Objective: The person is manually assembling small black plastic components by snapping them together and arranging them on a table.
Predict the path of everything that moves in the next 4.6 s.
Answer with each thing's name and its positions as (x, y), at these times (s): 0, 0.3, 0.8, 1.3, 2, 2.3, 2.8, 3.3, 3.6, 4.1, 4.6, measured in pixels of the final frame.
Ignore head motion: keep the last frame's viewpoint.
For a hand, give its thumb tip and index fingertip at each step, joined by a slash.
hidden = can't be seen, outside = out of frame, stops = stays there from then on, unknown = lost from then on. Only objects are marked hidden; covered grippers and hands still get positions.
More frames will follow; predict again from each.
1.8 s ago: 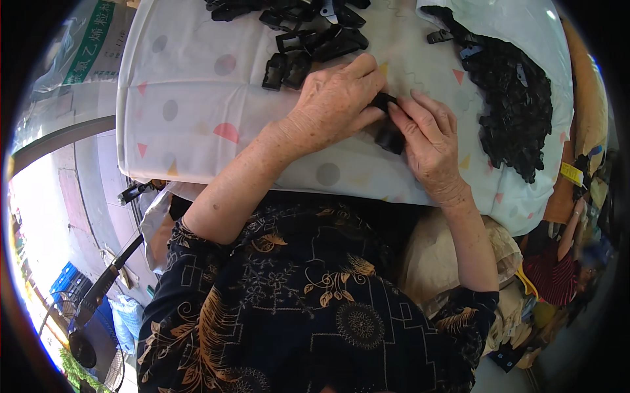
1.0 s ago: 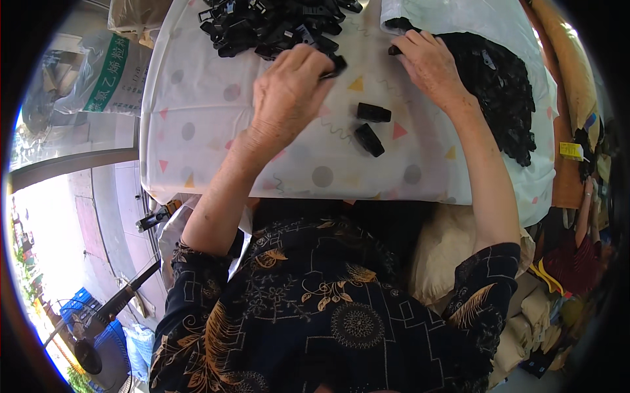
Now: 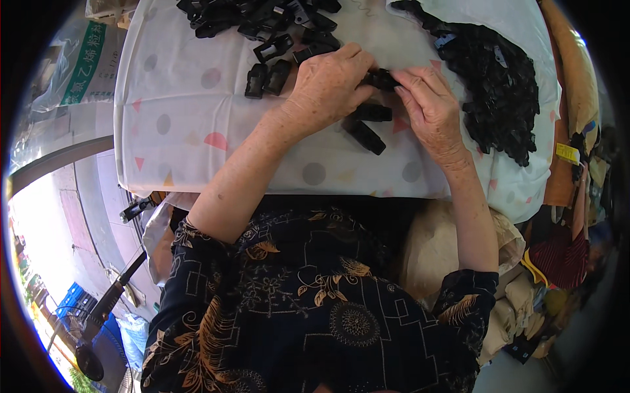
black plastic buckle frame: (378, 79) (377, 81) (400, 93) (385, 132) stops
black plastic buckle frame: hidden hidden hidden (315, 48) (395, 79) (388, 77) (385, 78) (388, 110) stops
small black plastic insert: hidden hidden hidden (463, 122) (410, 79) (394, 81) hidden hidden hidden hidden hidden
black plastic buckle frame: (278, 77) (278, 77) (278, 77) (278, 77) (278, 77) (278, 77) (278, 77) (277, 76) (278, 71) (301, 80) (396, 49)
small black plastic insert: hidden hidden hidden hidden hidden hidden hidden (469, 99) (466, 95) (470, 105) (464, 125)
black plastic buckle frame: (256, 81) (256, 81) (256, 81) (256, 81) (256, 81) (256, 81) (256, 81) (268, 76) (274, 73) (283, 70) hidden
left hand: (370, 92)/(367, 70) (368, 91)/(368, 70) (353, 79)/(353, 57) (299, 49)/(305, 41) (379, 83)/(383, 59) (375, 86)/(378, 66) (371, 78)/(371, 59) (278, 78)/(266, 59) (281, 69)/(254, 53) (298, 86)/(273, 57) (373, 51)/(384, 33)
right hand: (401, 87)/(395, 72) (398, 92)/(390, 76) (409, 106)/(406, 84) (465, 130)/(471, 118) (414, 93)/(411, 76) (404, 91)/(396, 72) (398, 95)/(390, 69) (478, 123)/(475, 104) (478, 120)/(471, 103) (471, 126)/(469, 114) (466, 129)/(470, 120)

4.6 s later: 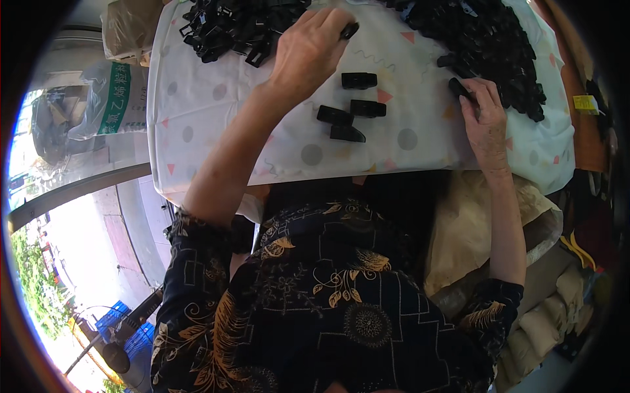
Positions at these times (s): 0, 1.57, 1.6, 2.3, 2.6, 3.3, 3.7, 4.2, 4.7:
black plastic buckle frame: (348, 30) (349, 56) (352, 59) (358, 69) stops
black plastic buckle frame: hidden (368, 36) (368, 36) (368, 43) (370, 44) (358, 46) (371, 49) stops
black plastic buckle frame: hidden hidden hidden hidden hidden hidden hidden (356, 23) (388, 43)
small black plastic insert: hidden hidden hidden hidden hidden hidden (456, 75) (436, 72) (425, 75)
left hand: (343, 42)/(345, 24) (355, 69)/(351, 51) (354, 70)/(351, 51) (356, 47)/(356, 31) (362, 57)/(360, 40) (363, 57)/(363, 40) (294, 55)/(296, 43) (346, 32)/(351, 23) (373, 49)/(374, 35)
right hand: (463, 95)/(463, 83) (388, 77)/(366, 54) (391, 78)/(371, 54) (414, 57)/(405, 41) (417, 60)/(408, 41) (390, 58)/(372, 41) (455, 81)/(454, 60) (434, 73)/(434, 56) (429, 78)/(426, 62)

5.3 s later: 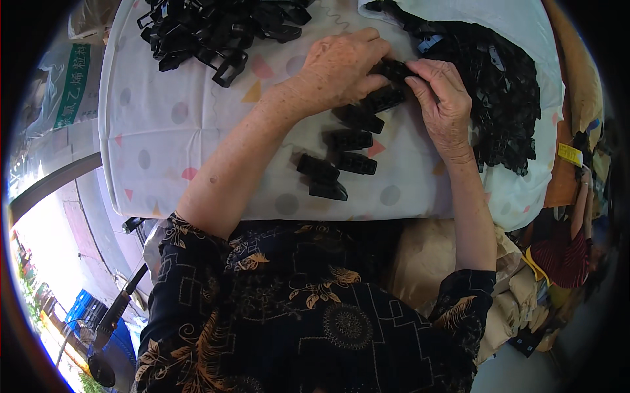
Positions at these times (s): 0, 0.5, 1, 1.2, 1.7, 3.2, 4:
black plastic buckle frame: (384, 98) (384, 98) (364, 127) hidden hidden hidden hidden
bunch of black buckles: hidden hidden (364, 122) (364, 123) (317, 87) hidden hidden
pile of black buckle frames: (219, 28) (219, 28) (219, 28) (219, 28) (219, 28) (208, 1) (226, 2)
white plastic bag of black inserts: (492, 79) (492, 79) (492, 79) (492, 79) (492, 79) (492, 79) (502, 67)
left hand: (380, 81)/(384, 59) (379, 70)/(384, 50) (356, 167)/(355, 120) (359, 159)/(360, 128) (313, 104)/(301, 80) (181, 32)/(171, 19) (209, 63)/(188, 44)
right hand: (407, 77)/(410, 63) (410, 77)/(402, 61) (383, 128)/(364, 80) (375, 123)/(351, 92) (328, 94)/(317, 71) (257, 4)/outside outside

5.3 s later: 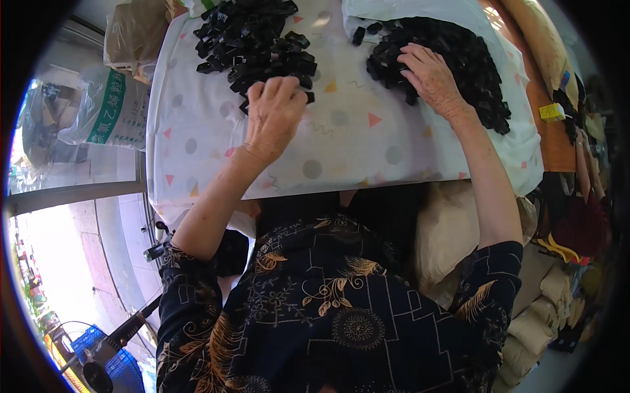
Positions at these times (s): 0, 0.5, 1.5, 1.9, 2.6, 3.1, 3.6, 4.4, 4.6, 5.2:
black plastic buckle frame: (304, 97) (337, 128) (338, 126) (339, 128) (328, 128) (329, 128) (343, 130) stops
small black plastic insert: hidden (422, 81) (380, 115) (377, 114) (343, 131) hidden hidden hidden hidden hidden
black plastic buckle frame: hidden (297, 95) (297, 95) (297, 95) (297, 95) (297, 95) (306, 95) (352, 105) (352, 112) (349, 111)
small black plastic insert: hidden hidden hidden hidden hidden hidden (410, 92) (409, 115) (397, 116) (364, 116)
left hand: (296, 107)/(302, 101) (331, 139)/(332, 117) (329, 140)/(327, 119) (328, 142)/(326, 121) (330, 146)/(330, 125) (326, 141)/(326, 122) (293, 99)/(297, 88) (339, 119)/(339, 99) (341, 123)/(341, 105) (345, 126)/(346, 108)
right hand: (406, 72)/(401, 57) (413, 85)/(412, 73) (403, 136)/(395, 128) (382, 118)/(386, 107) (359, 139)/(346, 125) (355, 147)/(344, 129) (406, 94)/(414, 91) (420, 116)/(410, 102) (409, 122)/(402, 107) (375, 122)/(364, 104)

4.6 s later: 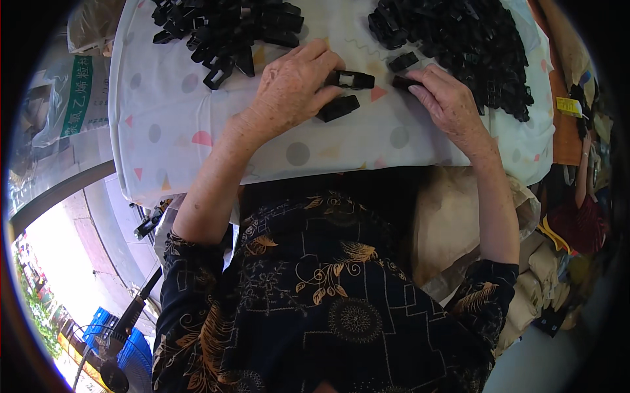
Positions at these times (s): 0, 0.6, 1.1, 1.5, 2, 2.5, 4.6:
black plastic buckle frame: (351, 80) (348, 80) (346, 81) (366, 109) stops
small black plastic insert: (405, 84) (366, 83) hidden hidden hidden hidden hidden
black plastic buckle frame: hidden hidden hidden (292, 33) (363, 53) (360, 60) (362, 86)
left hand: (335, 89)/(337, 67) (340, 93)/(342, 71) (344, 92)/(344, 71) (280, 37)/(293, 26) (359, 52)/(355, 37) (353, 74)/(349, 53) (358, 65)/(356, 42)
right hand: (419, 92)/(412, 73) (379, 91)/(366, 69) (378, 97)/(361, 75) (410, 70)/(405, 48) (403, 72)/(400, 49) (402, 78)/(404, 59) (404, 61)/(403, 48)

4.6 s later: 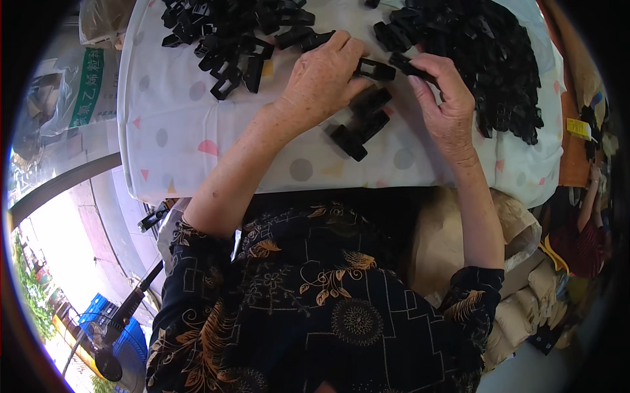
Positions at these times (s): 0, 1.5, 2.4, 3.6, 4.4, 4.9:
black plastic buckle frame: (375, 70) (367, 92) stops
black plastic buckle frame: hidden (344, 50) (333, 56) (341, 73) stops
black plastic buckle frame: hidden hidden hidden (343, 39) (344, 49) (364, 72)
left hand: (367, 79)/(365, 56) (348, 60)/(333, 46) (338, 74)/(333, 53) (339, 51)/(332, 31) (343, 64)/(335, 42) (273, 38)/(277, 30)
right hand: (413, 77)/(413, 65) (389, 51)/(386, 28) (369, 69)/(352, 51) (413, 65)/(392, 46) (376, 63)/(358, 45) (409, 41)/(404, 27)

